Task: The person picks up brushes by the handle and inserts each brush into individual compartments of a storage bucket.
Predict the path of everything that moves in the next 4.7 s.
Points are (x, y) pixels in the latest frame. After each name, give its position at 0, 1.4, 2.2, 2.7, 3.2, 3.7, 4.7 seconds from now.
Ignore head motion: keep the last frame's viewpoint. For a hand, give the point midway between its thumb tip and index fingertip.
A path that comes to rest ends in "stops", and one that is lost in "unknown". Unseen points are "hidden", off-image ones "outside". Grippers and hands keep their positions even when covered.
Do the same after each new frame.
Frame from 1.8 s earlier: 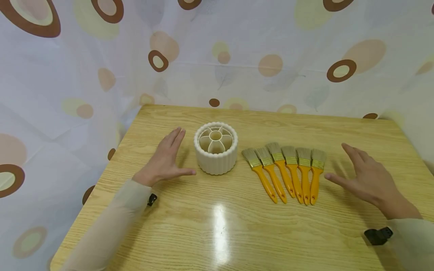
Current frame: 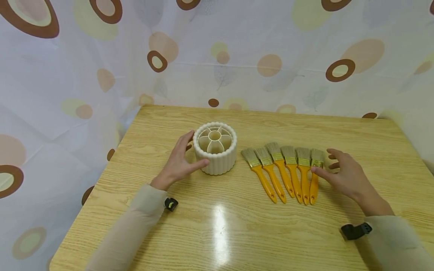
right hand: (321, 158) (314, 163) (313, 165) (313, 166) (315, 166) (316, 166) (319, 163)

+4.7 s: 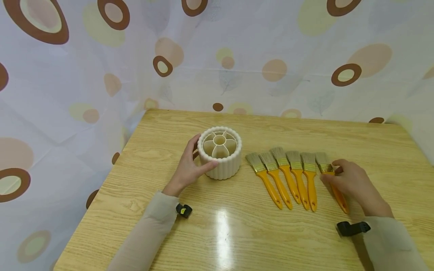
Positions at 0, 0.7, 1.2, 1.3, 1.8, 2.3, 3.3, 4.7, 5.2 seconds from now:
orange-handled paintbrush: (330, 176) (333, 175) (332, 174) (332, 175) (334, 175) (336, 171) (335, 166) (323, 159) (311, 154)
right hand: (326, 168) (328, 168) (327, 167) (327, 168) (329, 168) (331, 163) (329, 158) (318, 150) (306, 145)

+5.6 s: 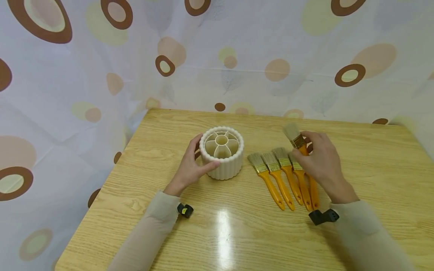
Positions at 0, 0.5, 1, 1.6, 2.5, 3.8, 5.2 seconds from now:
orange-handled paintbrush: (303, 151) (292, 148) (282, 146) (274, 142) (262, 130) (247, 111) (232, 124)
right hand: (298, 142) (287, 140) (278, 137) (271, 133) (260, 122) (247, 106) (235, 117)

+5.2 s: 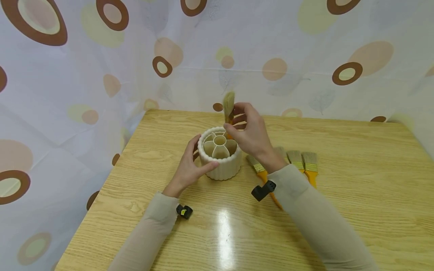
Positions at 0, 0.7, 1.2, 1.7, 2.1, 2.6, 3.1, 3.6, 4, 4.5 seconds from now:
orange-handled paintbrush: (230, 124) (229, 130) (228, 134) stops
right hand: (233, 117) (232, 123) (232, 128) (232, 130) (232, 131) (236, 131) (241, 132) (249, 134) (256, 135) (263, 137)

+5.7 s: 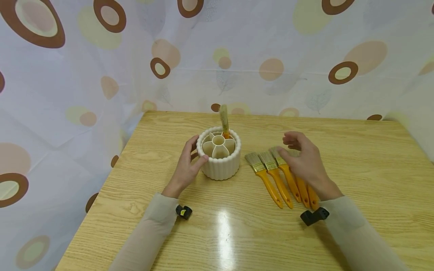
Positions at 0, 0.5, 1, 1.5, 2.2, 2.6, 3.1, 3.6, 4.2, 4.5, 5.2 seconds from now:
orange-handled paintbrush: (313, 193) (313, 193) (313, 193) (313, 193) (313, 193) (313, 193) (310, 175) (311, 175) (315, 176) (316, 176) (320, 173)
right hand: (283, 142) (294, 144) (303, 146) (308, 150) (310, 157) (310, 161) (307, 165) (307, 166) (311, 166) (312, 168) (315, 168)

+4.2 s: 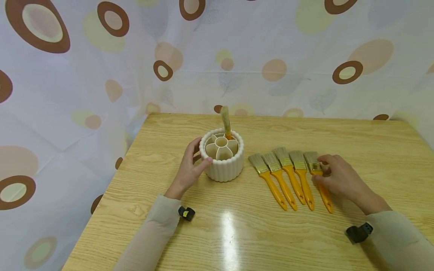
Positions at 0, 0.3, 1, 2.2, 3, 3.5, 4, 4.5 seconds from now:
orange-handled paintbrush: (318, 177) (319, 177) (322, 175) (325, 174) (327, 171) (329, 166) (328, 163) (326, 160)
right hand: (316, 167) (316, 169) (319, 169) (319, 167) (320, 164) (321, 160) (320, 155) (319, 151)

